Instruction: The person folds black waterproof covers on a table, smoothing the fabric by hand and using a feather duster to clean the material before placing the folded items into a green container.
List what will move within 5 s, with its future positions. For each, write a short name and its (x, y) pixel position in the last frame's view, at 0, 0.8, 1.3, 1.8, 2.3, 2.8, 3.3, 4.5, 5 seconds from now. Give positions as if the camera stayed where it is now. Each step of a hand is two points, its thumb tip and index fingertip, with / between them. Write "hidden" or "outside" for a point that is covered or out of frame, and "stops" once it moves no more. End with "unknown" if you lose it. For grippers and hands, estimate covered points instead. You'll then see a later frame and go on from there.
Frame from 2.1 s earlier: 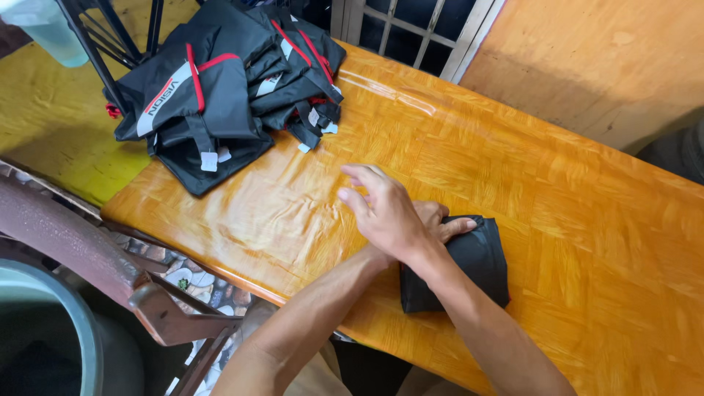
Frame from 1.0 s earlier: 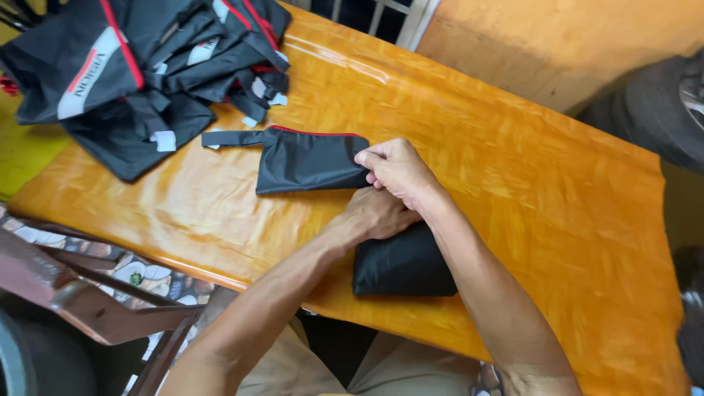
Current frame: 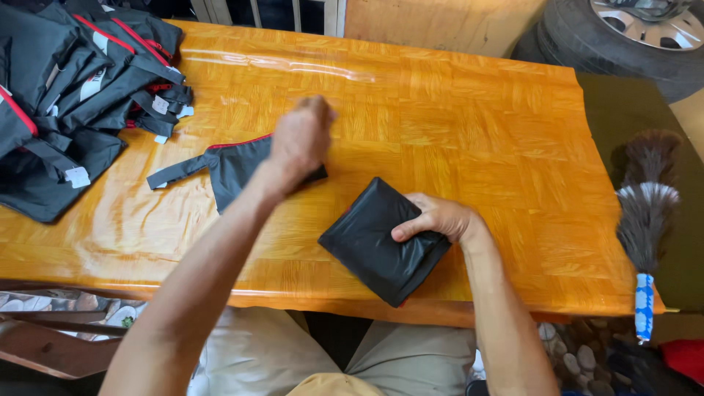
folded black waterproof cover: (384, 241) (386, 228) (382, 228) (382, 227) (384, 225) (379, 228) (388, 229) (353, 223) (352, 224)
black VISION pouch with red zipper: (253, 171) (297, 136) (290, 167) (284, 165) (285, 159) (280, 163) (286, 166) (287, 163) (293, 153)
left hand: (334, 121)/(325, 121) (288, 173)/(295, 171) (311, 218)/(306, 202) (319, 206)/(311, 199) (323, 198)/(318, 195) (322, 196)/(319, 188) (326, 191)/(322, 190) (332, 168)/(335, 164) (344, 184)/(334, 187)
right hand: (387, 255)/(376, 230) (388, 229)/(389, 214) (386, 229)/(387, 214) (382, 227)/(385, 213) (386, 223)/(388, 209) (381, 230)/(385, 206) (392, 230)/(399, 207) (348, 226)/(346, 195) (339, 215)/(350, 184)

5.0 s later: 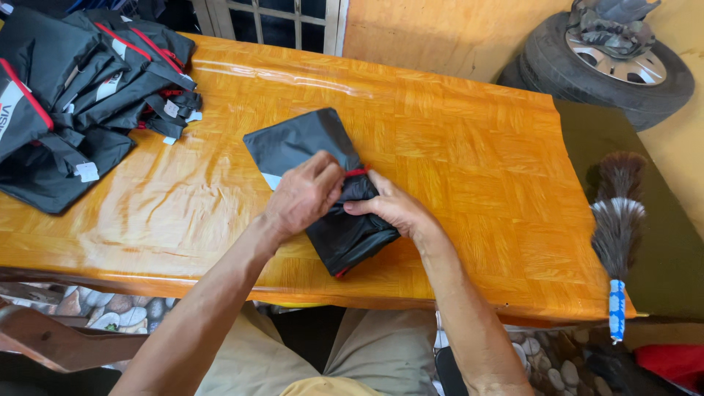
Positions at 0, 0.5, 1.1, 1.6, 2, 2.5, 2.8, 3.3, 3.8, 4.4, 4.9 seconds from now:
black VISION pouch with red zipper: (301, 154) (350, 131) (365, 201) (357, 181) (353, 186) (347, 185) (348, 187) (346, 186) (354, 185) (352, 186) (349, 180)
left hand: (345, 187)/(335, 189) (336, 208)/(321, 156) (336, 252)/(334, 224) (345, 218)/(340, 180) (327, 234)/(331, 193) (336, 237)/(328, 195) (337, 235)/(327, 197) (335, 249)/(335, 191) (358, 225)/(352, 172) (354, 221)/(359, 181) (340, 231)/(345, 221)
right hand: (339, 216)/(349, 189) (362, 216)/(386, 172) (375, 254)/(392, 227) (378, 210)/(385, 181) (364, 225)/(373, 209) (334, 188)/(366, 163) (336, 188)/(365, 164) (333, 194)/(365, 161) (356, 187)/(374, 162) (349, 198)/(360, 162) (341, 238)/(344, 224)

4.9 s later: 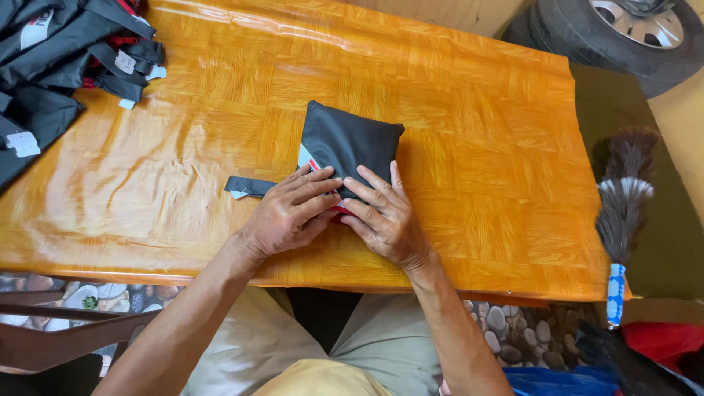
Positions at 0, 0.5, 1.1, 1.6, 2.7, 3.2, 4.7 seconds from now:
left hand: (337, 218)/(343, 206) (338, 211)/(343, 207) (335, 206)/(342, 205) (330, 206)/(340, 206) (360, 193)/(356, 144) (354, 201)/(351, 148) (305, 184)/(294, 146)
right hand: (339, 226)/(342, 211) (341, 215)/(341, 204) (342, 208)/(343, 201) (349, 206)/(346, 203) (364, 148)/(385, 136) (356, 150)/(367, 122) (331, 219)/(364, 157)

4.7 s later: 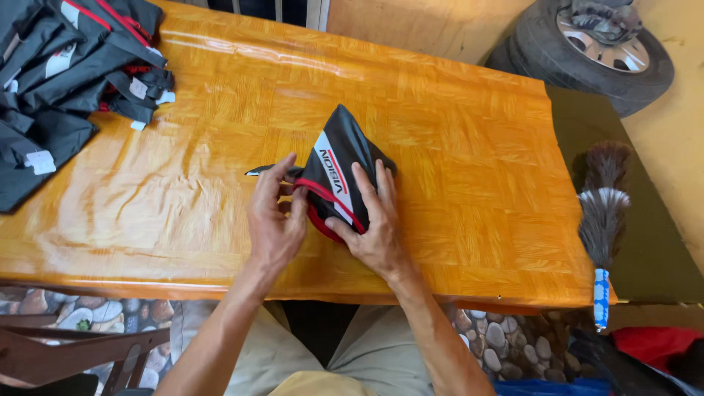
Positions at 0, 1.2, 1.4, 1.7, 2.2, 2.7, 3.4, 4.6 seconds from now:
black VISION pouch with red zipper: (347, 176) (329, 195) (327, 196) (328, 196) (336, 195) stops
left hand: (301, 195)/(291, 160) (375, 239)/(376, 201) (373, 241)/(372, 204) (371, 242)/(369, 203) (362, 230)/(368, 217) (356, 257)/(368, 255) (358, 257)/(362, 260) (345, 266)/(348, 267)
right hand: (325, 228)/(355, 169) (327, 188)/(336, 161) (314, 182)/(324, 163) (313, 181)/(324, 161) (378, 240)/(385, 241) (359, 262)/(366, 265) (371, 262)/(368, 261) (364, 248)/(388, 235)

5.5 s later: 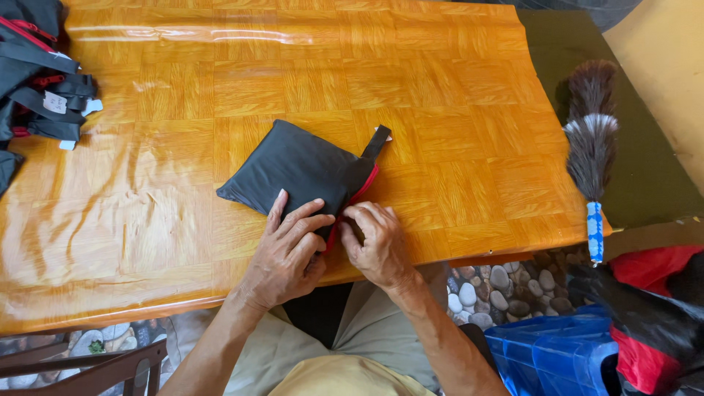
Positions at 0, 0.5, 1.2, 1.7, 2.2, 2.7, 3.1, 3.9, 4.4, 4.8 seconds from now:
black VISION pouch with red zipper: (299, 179) (299, 179) (296, 189) (288, 189) (286, 191) (319, 174) (325, 209) (328, 204) (321, 207) (331, 181)
left hand: (320, 257)/(323, 259) (320, 257)/(321, 258) (299, 268)/(296, 273) (302, 200)/(272, 153) (307, 201)/(268, 155) (308, 200)/(277, 151) (328, 191)/(308, 150) (342, 208)/(317, 162) (305, 182)/(248, 157) (316, 131)/(307, 143)
right hand: (342, 228)/(343, 221) (349, 223)/(349, 222) (385, 197)/(387, 197) (294, 171)/(301, 142) (290, 174)/(302, 147) (380, 116)/(354, 111) (327, 176)/(331, 145) (333, 172)/(340, 144) (333, 173)/(358, 134) (342, 103)/(352, 128)

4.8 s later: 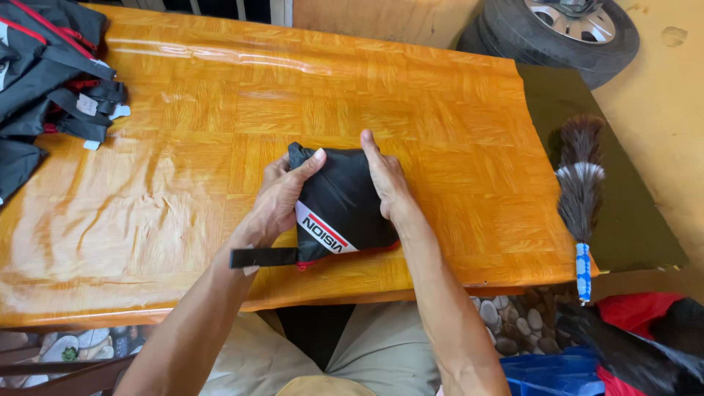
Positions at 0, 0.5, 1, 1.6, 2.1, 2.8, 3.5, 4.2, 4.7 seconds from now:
black VISION pouch with red zipper: (343, 204) (334, 183) (332, 187) (333, 194) (339, 185) (335, 182) (328, 173) (323, 179) (315, 179)
feather duster with blue handle: (580, 197) (580, 197) (580, 197) (580, 197) (580, 197) (580, 197) (585, 203) (410, 122) (381, 183)
left hand: (335, 156)/(325, 166) (313, 133)/(310, 151) (313, 141)/(311, 163) (304, 140)/(303, 165) (331, 169)/(329, 175) (352, 188)/(327, 156) (347, 207)/(283, 151) (352, 225)/(248, 167) (353, 225)/(279, 155)
right hand: (362, 134)/(365, 156) (363, 136)/(352, 160) (355, 141)/(339, 157) (366, 120)/(341, 151) (350, 133)/(340, 163) (342, 164)/(340, 142) (588, 255)/(608, 251) (474, 182)/(435, 138) (437, 242)/(418, 208)

